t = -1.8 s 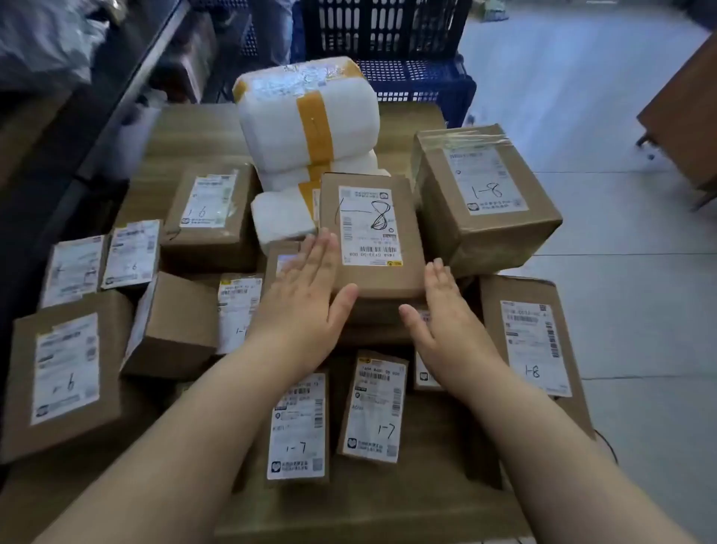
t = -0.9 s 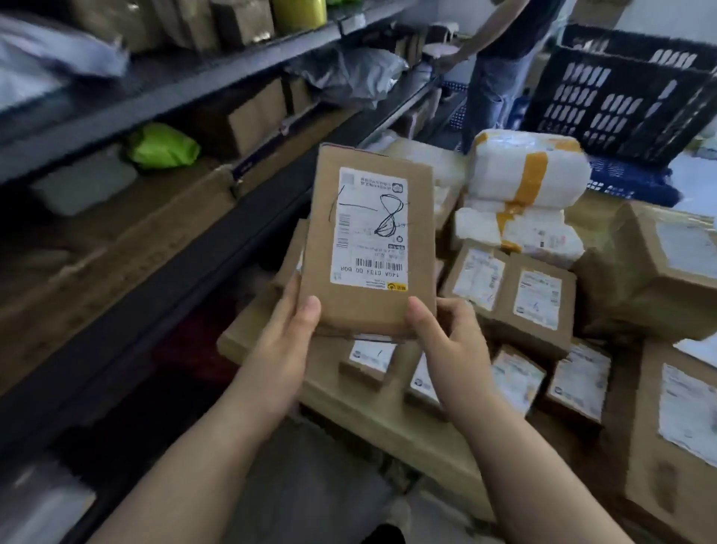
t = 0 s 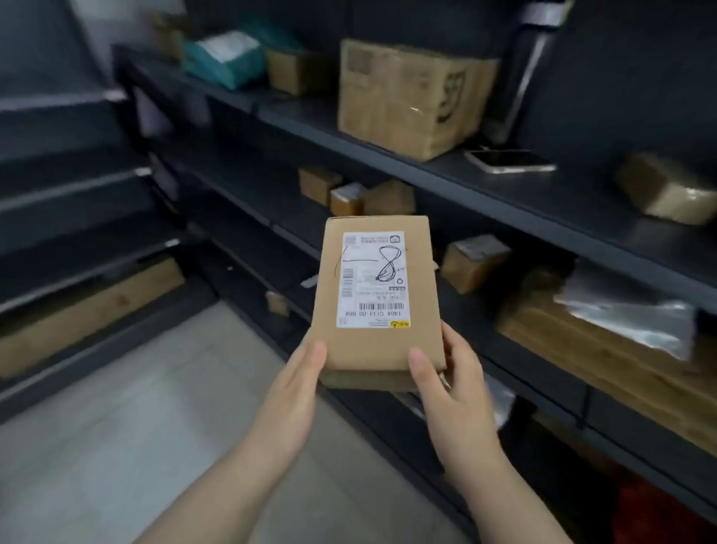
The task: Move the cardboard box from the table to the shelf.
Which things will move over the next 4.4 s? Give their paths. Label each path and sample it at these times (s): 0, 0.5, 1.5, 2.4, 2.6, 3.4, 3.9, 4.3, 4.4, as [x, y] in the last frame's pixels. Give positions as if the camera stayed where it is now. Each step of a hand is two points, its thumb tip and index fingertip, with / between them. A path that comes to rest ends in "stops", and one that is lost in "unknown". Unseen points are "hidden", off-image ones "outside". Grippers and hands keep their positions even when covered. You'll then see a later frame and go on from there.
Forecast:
cardboard box with scribbled 1-8 label: [376, 299] outside outside outside outside outside stops
left hand: [325, 337]/[342, 325] outside outside outside outside outside outside outside outside
right hand: [402, 347]/[427, 310] [22, 282]/[59, 248] outside outside outside outside outside outside outside

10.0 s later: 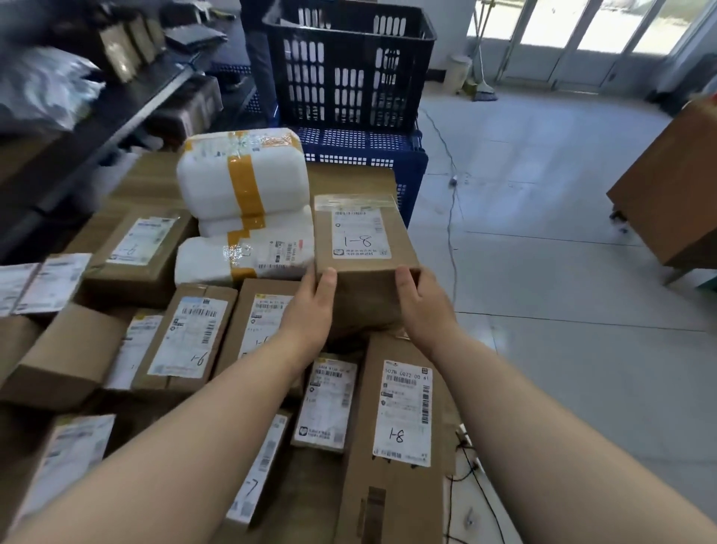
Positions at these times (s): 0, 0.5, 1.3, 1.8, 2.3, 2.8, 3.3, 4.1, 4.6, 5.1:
taped cardboard box marked 1-8: [363, 252] [324, 112] hidden hidden hidden hidden hidden hidden hidden hidden
left hand: [336, 262]/[327, 249] [237, 136]/[258, 144] unknown
right hand: [401, 262]/[400, 262] [401, 150]/[396, 166] unknown

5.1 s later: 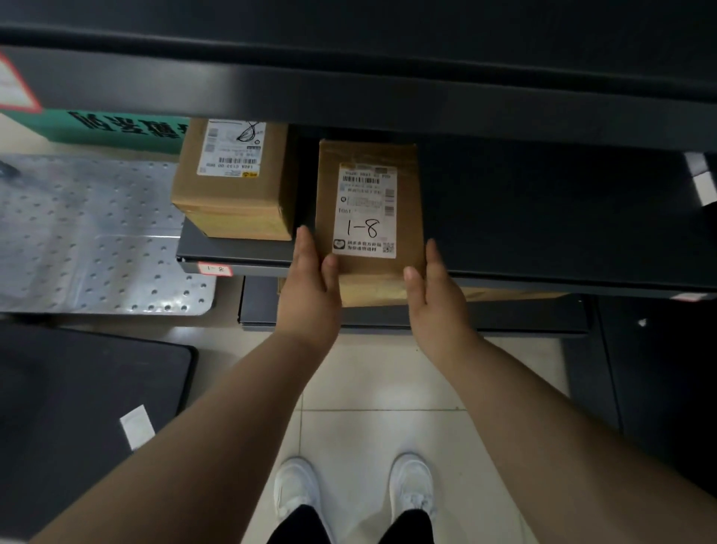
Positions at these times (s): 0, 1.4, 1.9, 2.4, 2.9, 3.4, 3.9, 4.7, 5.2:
left hand: [333, 250]/[308, 215] [395, 304]/[390, 240] unknown
right hand: [406, 264]/[424, 233] [422, 330]/[407, 262] unknown

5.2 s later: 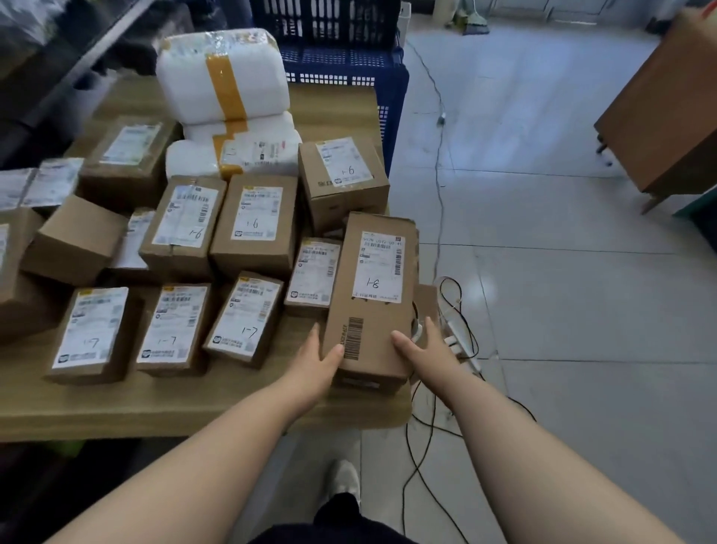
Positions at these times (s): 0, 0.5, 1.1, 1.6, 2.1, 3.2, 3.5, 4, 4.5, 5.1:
long cardboard box with printed barcode: [372, 298] [398, 287] outside hidden hidden hidden hidden hidden hidden hidden
left hand: [342, 342]/[320, 318] [361, 360]/[341, 313] outside unknown
right hand: [391, 330]/[427, 313] [393, 363]/[419, 331] outside unknown

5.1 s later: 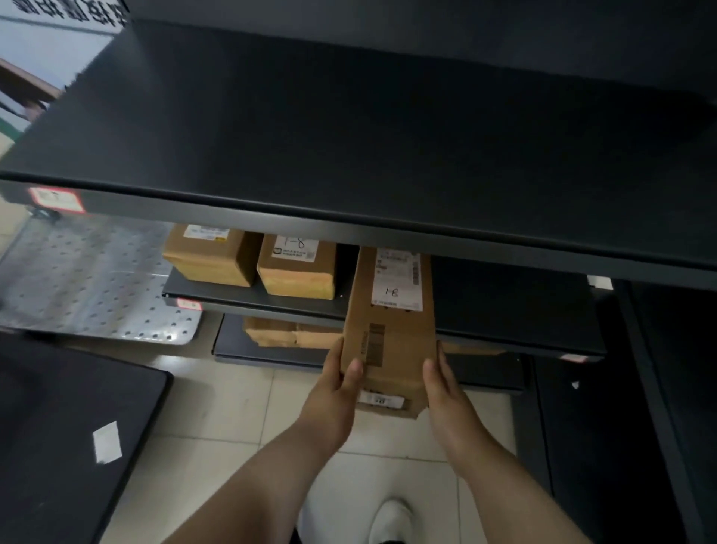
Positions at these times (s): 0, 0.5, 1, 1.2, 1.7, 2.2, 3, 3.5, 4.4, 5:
long cardboard box with printed barcode: [390, 329] [389, 295] [387, 293] [387, 284] [386, 274] [383, 283] [383, 283] hidden hidden hidden
left hand: [364, 353]/[353, 329] [366, 316]/[350, 293] [382, 361]/[377, 320] [381, 336]/[378, 298] [381, 310]/[378, 272] [356, 406]/[348, 368] outside unknown
right hand: [426, 353]/[428, 332] [415, 309]/[425, 294] [382, 365]/[398, 327] [388, 338]/[397, 304] [390, 311]/[397, 276] [426, 455]/[439, 417] unknown

